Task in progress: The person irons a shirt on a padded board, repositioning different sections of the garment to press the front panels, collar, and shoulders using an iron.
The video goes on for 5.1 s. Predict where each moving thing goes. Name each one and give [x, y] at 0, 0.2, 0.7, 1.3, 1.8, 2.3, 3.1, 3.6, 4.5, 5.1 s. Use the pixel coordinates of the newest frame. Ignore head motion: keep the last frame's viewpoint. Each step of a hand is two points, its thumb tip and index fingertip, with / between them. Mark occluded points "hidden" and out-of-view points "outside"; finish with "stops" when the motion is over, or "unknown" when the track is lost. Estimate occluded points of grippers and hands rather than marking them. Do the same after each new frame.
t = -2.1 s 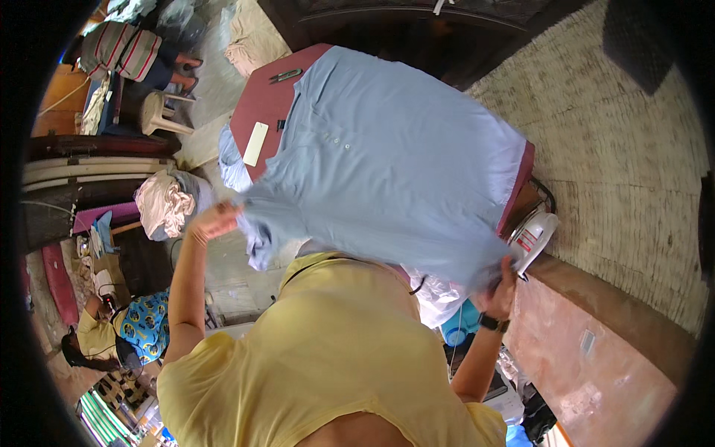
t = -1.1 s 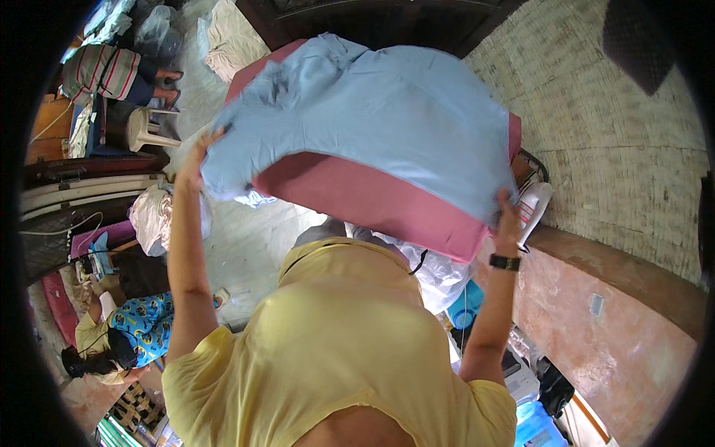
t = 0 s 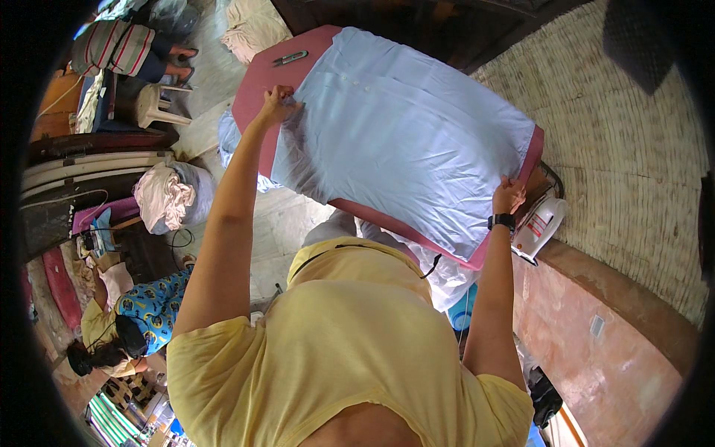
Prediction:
light blue shirt: [397, 136] [401, 136] [403, 139] [406, 132] [401, 135] [400, 135] [407, 137] [415, 140] [422, 139] [414, 116]
white electric iron: [538, 228] [538, 228] [538, 228] [538, 228] [538, 228] [538, 228] [538, 228] [538, 228] [512, 226] [492, 227]
left hand: [297, 103]/[291, 93] [309, 101]/[308, 92] [307, 79]/[305, 83] [316, 64]/[303, 56] [311, 56]/[315, 43] [275, 88]/[270, 79] [283, 125]/[275, 127] [351, 146]/[341, 129] [469, 185]/[483, 179] [511, 165]/[521, 167]
right hand: [503, 178]/[510, 181] [510, 186]/[516, 186] [510, 181]/[523, 187] [522, 172]/[535, 176] [530, 142]/[537, 133] [513, 183]/[528, 186] [479, 237]/[485, 239] [475, 227]/[483, 220] [519, 206]/[527, 218] [495, 211]/[503, 228]

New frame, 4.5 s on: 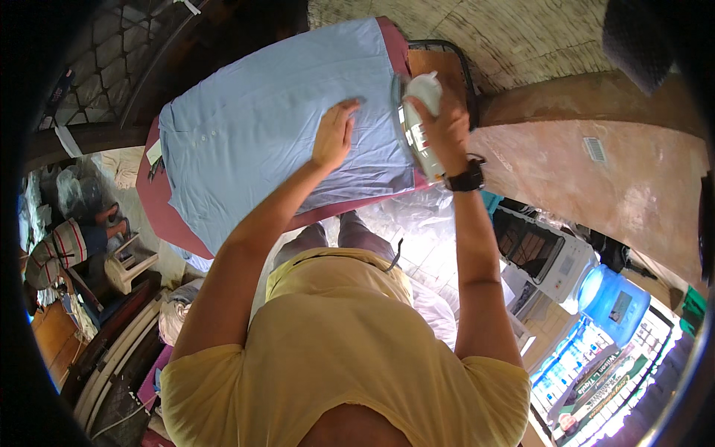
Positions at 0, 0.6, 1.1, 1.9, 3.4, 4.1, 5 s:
light blue shirt: [279, 129] [270, 113] [297, 149] [309, 148] [274, 139] [256, 121] [258, 124]
white electric iron: [421, 123] [406, 137] [406, 128] [408, 131] [299, 127] [199, 181] [195, 193]
left hand: [354, 123]/[361, 108] [387, 70]/[397, 63] [390, 66]/[390, 61] [392, 64]/[392, 59] [187, 183]/[180, 187] [190, 190]/[181, 185] [190, 184]/[182, 188]
right hand: [411, 100]/[434, 102] [397, 123]/[421, 130] [399, 115]/[422, 126] [395, 121]/[419, 125] [295, 135]/[311, 110] [203, 191]/[212, 165] [197, 197]/[205, 172]

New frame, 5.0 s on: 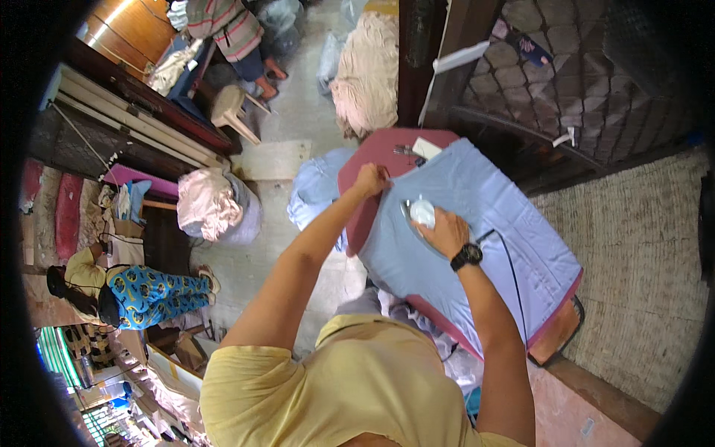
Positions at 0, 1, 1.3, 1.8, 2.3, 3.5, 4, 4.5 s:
light blue shirt: [475, 229] [480, 244] [479, 244] [475, 244] [464, 229] [473, 233] [476, 255] [469, 250]
white electric iron: [429, 223] [412, 204] [402, 201] [394, 201] [439, 249] [441, 217] [438, 212] [515, 316]
left hand: [391, 185]/[383, 177] [380, 177]/[378, 178] [376, 220]/[371, 217] [377, 240]/[364, 244] [377, 217]/[370, 221] [393, 178]/[383, 179] [392, 182]/[378, 179] [379, 223]/[376, 214]
right hand: [416, 220]/[437, 216] [399, 203]/[421, 197] [391, 204]/[411, 195] [380, 211]/[399, 200] [423, 252]/[440, 240] [429, 213]/[448, 212] [426, 210]/[444, 209] [502, 314]/[518, 306]

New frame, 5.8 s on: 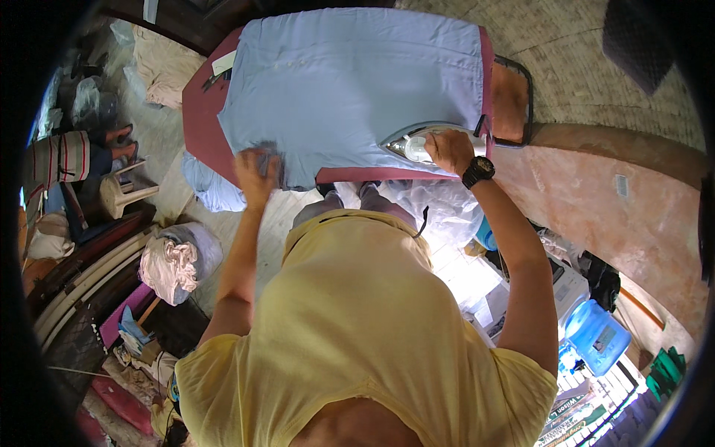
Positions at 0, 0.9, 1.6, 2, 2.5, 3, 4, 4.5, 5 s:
white electric iron: [430, 146] [391, 156] [315, 140] [390, 133] [405, 111] [442, 117] [458, 113] [451, 140] [469, 153]
left hand: [275, 160]/[263, 154] [300, 187]/[303, 181] [292, 187]/[292, 180] [331, 157]/[335, 139] [347, 147]/[351, 123] [354, 140]/[356, 114] unknown
right hand: [421, 139]/[430, 147] [367, 182]/[380, 158] [291, 152]/[309, 139] [373, 142]/[391, 132] [394, 92]/[412, 102] [438, 95]/[449, 112] [481, 89]/[470, 101] [454, 111]/[459, 130] [470, 137]/[484, 138]

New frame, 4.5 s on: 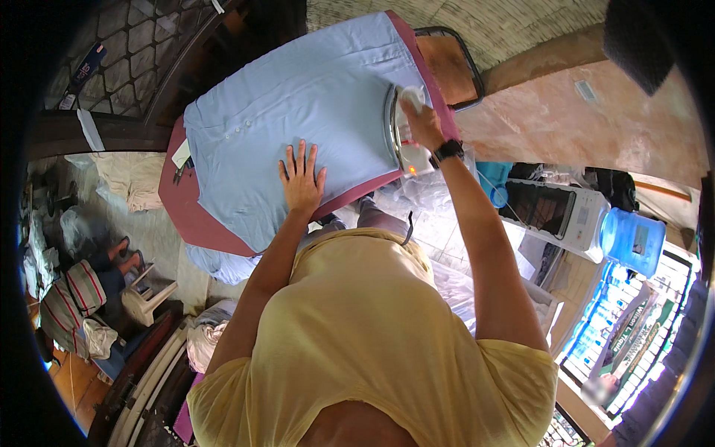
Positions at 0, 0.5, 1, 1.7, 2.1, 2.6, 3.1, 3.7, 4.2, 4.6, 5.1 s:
white electric iron: [411, 129] [433, 133] [425, 111] [357, 104] [375, 103] [338, 105] [296, 125] [352, 130] [248, 174] [221, 198] [237, 195]
left hand: [324, 168]/[314, 145] [323, 170]/[314, 147] [320, 170]/[311, 150] [210, 194]/[199, 203] [223, 168]/[201, 170] [217, 162]/[205, 164] [219, 162]/[206, 171] [221, 179]/[211, 174] [210, 196]/[206, 204] [232, 226]/[235, 233] [234, 231]/[240, 232]
right hand: [401, 101]/[415, 115] [426, 117]/[440, 112] [414, 109]/[423, 99] [344, 90]/[358, 96] [363, 93]/[375, 93] [322, 118]/[332, 96] [279, 143]/[289, 117] [341, 151]/[339, 131] [241, 192]/[244, 167] [219, 216]/[219, 190] [235, 212]/[231, 187]

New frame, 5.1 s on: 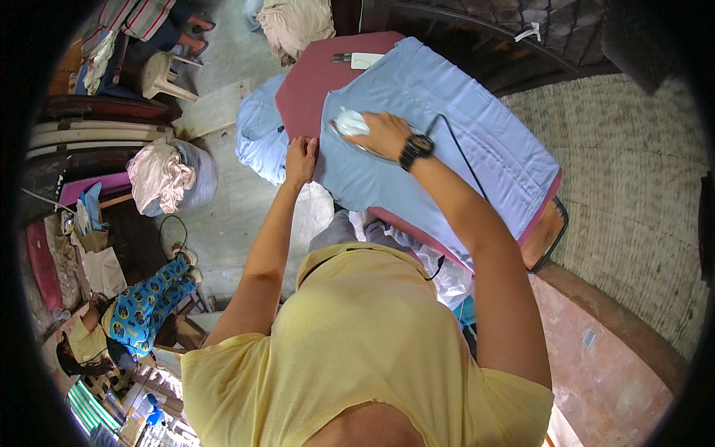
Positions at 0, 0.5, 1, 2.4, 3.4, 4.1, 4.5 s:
white electric iron: [363, 132] [343, 123] [416, 198] [448, 238] [466, 161] [507, 237] [505, 249]
left hand: [311, 139]/[311, 145] [308, 141]/[312, 147] [370, 145]/[376, 125] [396, 160]/[406, 140] [397, 160]/[404, 138] stops
right hand: [348, 139]/[365, 120] [328, 133]/[348, 116] [402, 198]/[420, 184] [427, 246]/[444, 230] [455, 157]/[472, 157] [518, 222]/[523, 234] [515, 232]/[517, 247]

